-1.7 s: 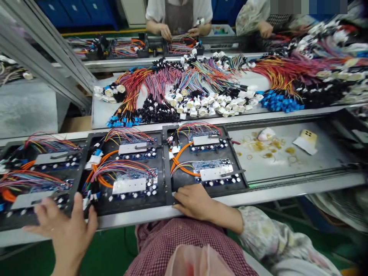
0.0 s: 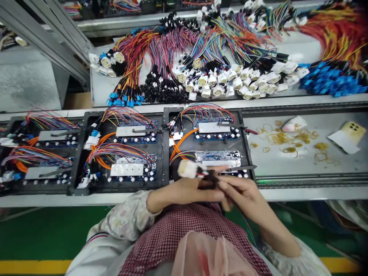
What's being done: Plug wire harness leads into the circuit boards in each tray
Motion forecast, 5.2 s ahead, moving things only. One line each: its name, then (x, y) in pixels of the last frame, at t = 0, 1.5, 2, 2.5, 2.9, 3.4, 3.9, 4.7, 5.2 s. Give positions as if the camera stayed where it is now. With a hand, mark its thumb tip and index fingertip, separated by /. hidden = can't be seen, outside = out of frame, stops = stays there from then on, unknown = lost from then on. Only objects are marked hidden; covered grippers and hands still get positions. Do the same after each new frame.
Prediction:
wire harness with white connector: (198, 172) (177, 155) (175, 154) (175, 153) (175, 154) stops
left hand: (220, 186)/(227, 172) (191, 155)/(197, 155) (189, 151)/(193, 151) (190, 150)/(194, 149) (189, 149)/(193, 146) (188, 152)/(193, 148) (186, 151)/(189, 151) (185, 150)/(188, 151) (187, 150)/(190, 149)
right hand: (222, 180)/(211, 181) (207, 155)/(205, 154) (210, 157)/(207, 156) (207, 158)/(206, 154) (224, 152)/(223, 153) (217, 149)/(214, 148) (216, 148)/(214, 147) (218, 152)/(216, 151) (218, 152)/(214, 152)

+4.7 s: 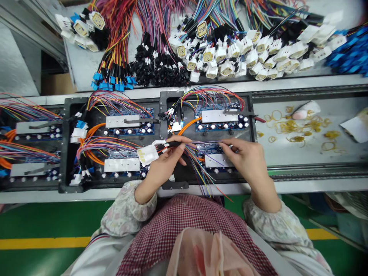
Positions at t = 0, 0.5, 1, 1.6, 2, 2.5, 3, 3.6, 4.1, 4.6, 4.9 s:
left hand: (186, 144)/(189, 145) (188, 145)/(192, 143) (186, 144)/(190, 142) (187, 145)/(193, 141) (189, 146)/(193, 145) (188, 146)/(192, 146) (193, 144)/(194, 141) (192, 144)/(195, 142) (191, 143)/(193, 137) (193, 142)/(193, 139) (192, 143)/(194, 140)
right hand: (223, 144)/(219, 143) (222, 144)/(218, 144) (213, 156)/(212, 156) (205, 148)/(203, 147) (205, 148)/(202, 148) (210, 159)/(211, 156) (241, 147)/(239, 145) (241, 146)/(239, 144) (240, 145)/(240, 141) (249, 151)/(247, 151) (239, 148)/(237, 146)

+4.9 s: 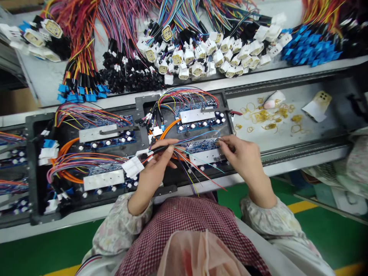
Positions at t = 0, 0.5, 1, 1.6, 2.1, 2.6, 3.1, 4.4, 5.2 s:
right hand: (220, 144)/(219, 142) (220, 143)/(218, 142) (212, 154)/(212, 155) (206, 145)/(205, 144) (215, 139)/(218, 142) (215, 139)/(219, 141) (246, 148)/(248, 152) (215, 147)/(211, 147) (209, 144)/(206, 143)

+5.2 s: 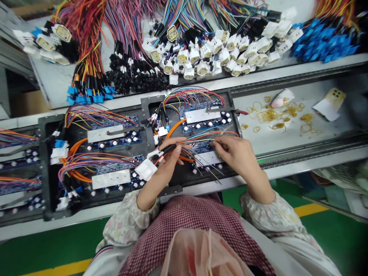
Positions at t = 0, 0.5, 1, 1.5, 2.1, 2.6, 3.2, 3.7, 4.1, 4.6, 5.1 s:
right hand: (214, 144)/(211, 143) (214, 143)/(211, 142) (215, 143)/(211, 143) (212, 142)/(210, 143) (215, 145)/(212, 144) (212, 149)/(211, 145) (226, 144)/(224, 143) (217, 158)/(219, 156) (230, 138)/(227, 137) (227, 137)/(222, 135) (227, 139)/(222, 137)

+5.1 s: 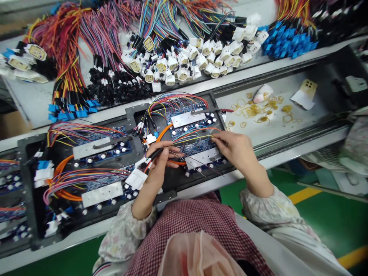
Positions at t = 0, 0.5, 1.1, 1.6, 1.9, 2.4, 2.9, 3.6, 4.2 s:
wire harness with white connector: (154, 155) (155, 154) (155, 154) (155, 166) (167, 171) (161, 182) stops
wire harness with black connectors: hidden hidden hidden hidden hidden hidden hidden (158, 97) (172, 165)
left hand: (170, 147)/(171, 145) (169, 147)/(171, 144) (169, 148)/(171, 144) (170, 152)/(172, 144) (159, 163)/(171, 149) (156, 168)/(168, 150) (168, 182)/(168, 157) (181, 193)/(192, 172) (186, 165)/(188, 163)
right hand: (215, 139)/(211, 138) (212, 145)/(208, 144) (208, 143)/(204, 143) (196, 157)/(195, 157) (191, 150)/(189, 149) (195, 154)/(195, 150) (102, 63)/(101, 64) (155, 110)/(167, 111) (199, 170)/(194, 171)

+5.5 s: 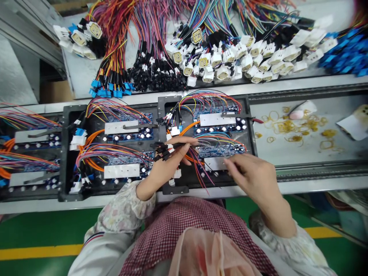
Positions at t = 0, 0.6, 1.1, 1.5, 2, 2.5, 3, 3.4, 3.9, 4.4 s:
right hand: (224, 162)/(225, 164) (219, 152)/(216, 150) (217, 153)/(214, 150) (214, 150)/(211, 149) (234, 152)/(235, 156) (242, 150)/(240, 149) (237, 152)/(235, 151) (235, 151)/(233, 150) stops

